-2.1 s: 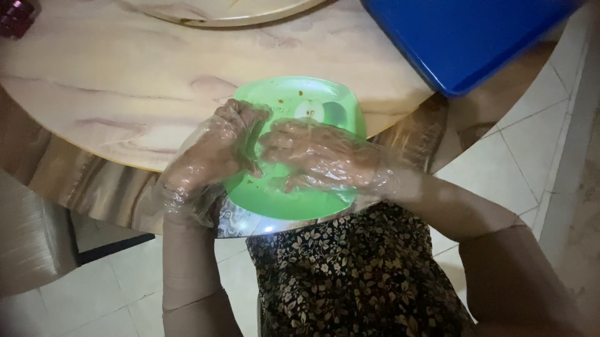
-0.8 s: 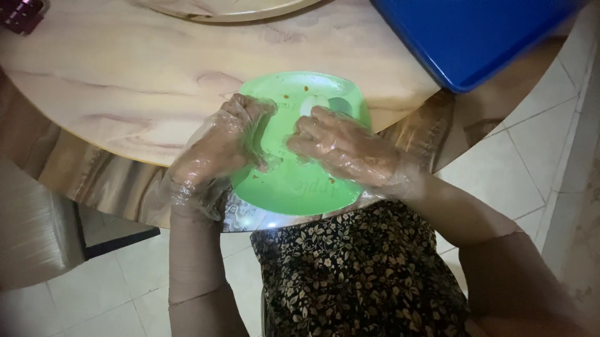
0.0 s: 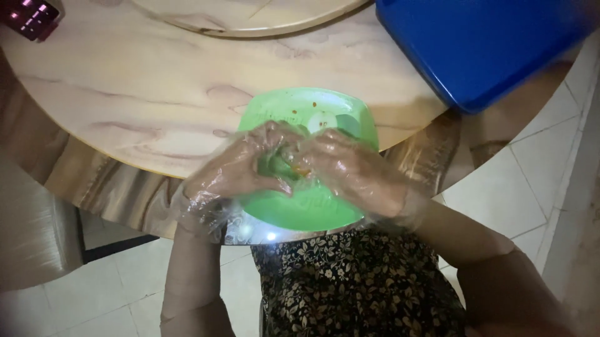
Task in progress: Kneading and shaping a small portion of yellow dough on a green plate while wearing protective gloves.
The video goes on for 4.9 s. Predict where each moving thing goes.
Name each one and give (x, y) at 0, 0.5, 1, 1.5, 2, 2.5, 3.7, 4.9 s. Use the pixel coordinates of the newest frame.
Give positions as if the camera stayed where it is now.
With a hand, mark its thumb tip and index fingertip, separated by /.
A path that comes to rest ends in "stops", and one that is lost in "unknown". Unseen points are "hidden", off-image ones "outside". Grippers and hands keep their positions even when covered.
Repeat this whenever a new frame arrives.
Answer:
yellow dough: (300, 170) (314, 157) (328, 144) (313, 125) (301, 121) (305, 125) (306, 125) (317, 117)
green plastic plate: (307, 159) (307, 159) (325, 144) (313, 127) stops
left hand: (292, 193)/(303, 142) (315, 181)/(321, 151) (337, 162)/(333, 134) (322, 134)/(302, 135) (315, 130)/(311, 111) (314, 139)/(307, 118) (309, 142)/(298, 121) (307, 129)/(299, 133)
right hand: (309, 179)/(285, 162) (308, 171)/(295, 182) (301, 165)/(291, 173) (287, 138)/(282, 124) (315, 128)/(308, 107) (315, 134)/(306, 108) (317, 138)/(298, 107) (312, 128)/(304, 123)

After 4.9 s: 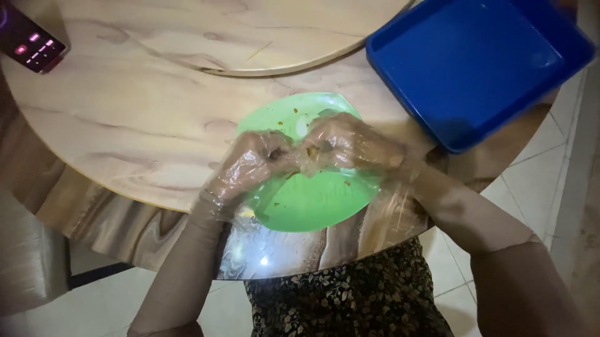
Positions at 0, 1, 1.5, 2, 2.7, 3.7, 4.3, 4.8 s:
yellow dough: (312, 151) (293, 160) (292, 154) stops
left hand: (302, 163)/(294, 166) (298, 182)/(289, 147) (290, 165)/(289, 152) (287, 163)/(288, 145) (293, 163)/(280, 155) (311, 171)/(289, 160) (311, 179)/(300, 151) (295, 170)/(291, 161)
right hand: (307, 162)/(299, 156) (305, 177)/(298, 155) (305, 161)/(293, 148) (325, 152)/(298, 136) (316, 178)/(292, 134) (303, 169)/(293, 147) (308, 160)/(299, 155) (307, 176)/(294, 167)

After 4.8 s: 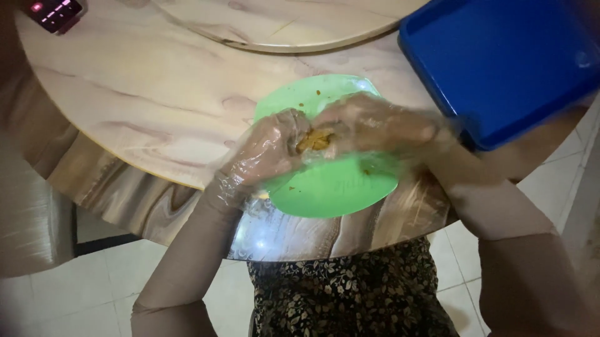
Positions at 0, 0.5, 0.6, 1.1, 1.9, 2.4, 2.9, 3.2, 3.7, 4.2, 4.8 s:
yellow dough: (315, 139) (299, 135) (299, 137) (310, 143) (313, 139) (303, 145) (311, 144) (315, 150) (310, 153) (298, 148) (305, 142)
left hand: (312, 155)/(309, 146) (314, 144)/(301, 145) (319, 146)/(301, 149) (304, 159)/(310, 131) (306, 162)/(306, 131) (305, 163)/(307, 137) (314, 142)/(303, 137) (308, 146)/(298, 144) (311, 152)/(304, 144) (298, 173)/(308, 145) (292, 172)/(300, 149)
right hand: (326, 162)/(312, 152) (315, 141)/(308, 136) (316, 145)/(308, 137) (328, 158)/(315, 137) (443, 111)/(335, 111) (322, 148)/(304, 137) (330, 130)/(314, 124) (338, 138)/(322, 130) (311, 145)/(297, 132) (318, 178)/(298, 132) (321, 153)/(307, 109)

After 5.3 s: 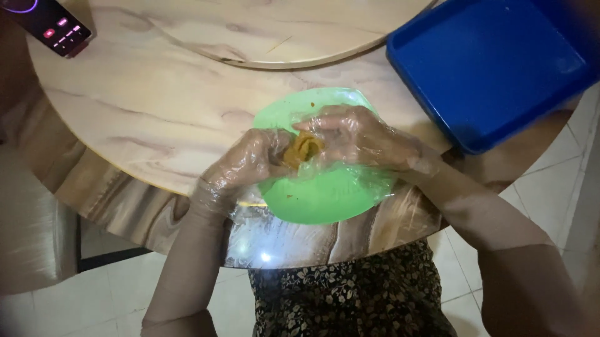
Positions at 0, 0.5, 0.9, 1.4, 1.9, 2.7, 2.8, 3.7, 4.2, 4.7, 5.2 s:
yellow dough: (303, 150) (303, 157) (303, 158) (306, 154) (305, 149) (307, 149) (306, 149) (314, 160) (309, 153) (305, 151) (294, 164)
left hand: (299, 176)/(298, 162) (307, 172)/(302, 159) (307, 174)/(298, 162) (309, 166)/(301, 159) (314, 159)/(303, 153) (302, 164)/(304, 148) (301, 160)/(303, 150) (313, 151)/(304, 143) (308, 164)/(302, 152) (303, 154)/(302, 142) (292, 117)/(287, 123)
right hand: (316, 160)/(296, 120) (308, 159)/(287, 137) (296, 168)/(277, 147) (322, 146)/(306, 125) (316, 153)/(303, 137) (331, 163)/(308, 136) (327, 172)/(307, 149) (313, 159)/(301, 141) (328, 158)/(306, 134) (317, 161)/(304, 138) (302, 189)/(285, 152)

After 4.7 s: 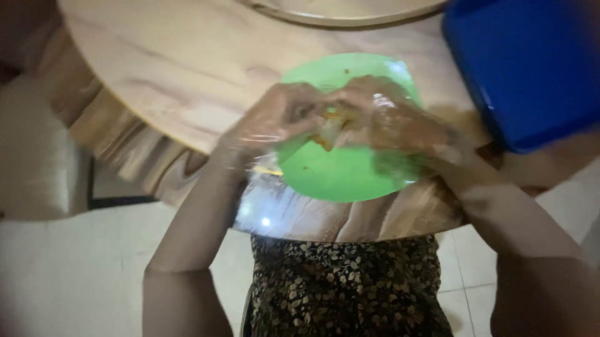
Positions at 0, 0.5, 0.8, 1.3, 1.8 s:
yellow dough: (330, 126) (317, 138) (316, 148) (352, 103) (346, 122)
left hand: (330, 129)/(330, 116) (323, 87)/(316, 93) (320, 84)/(315, 95) (291, 73)/(293, 80) (343, 124)/(351, 97)
right hand: (340, 139)/(330, 112) (321, 166)/(310, 124) (327, 158)/(312, 124) (360, 101)/(343, 80) (366, 124)/(351, 118)

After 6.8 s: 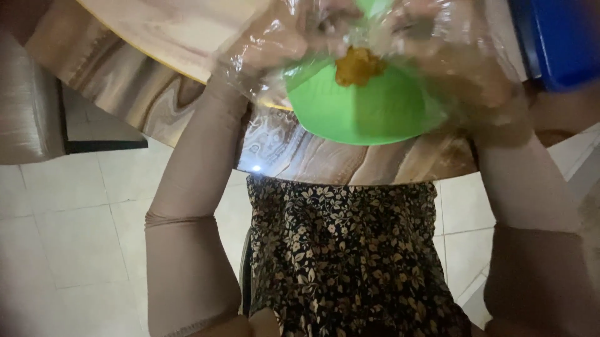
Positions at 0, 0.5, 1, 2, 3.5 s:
yellow dough: (358, 66) (370, 70) (350, 75) (359, 63) (382, 78)
left hand: (350, 48)/(363, 16) (331, 65)/(374, 31) (354, 91)/(371, 41) (358, 85)/(357, 66) (350, 73)/(352, 82)
right hand: (458, 10)/(410, 10) (399, 33)/(391, 31) (428, 67)/(396, 34) (367, 88)/(357, 45) (359, 70)/(378, 89)

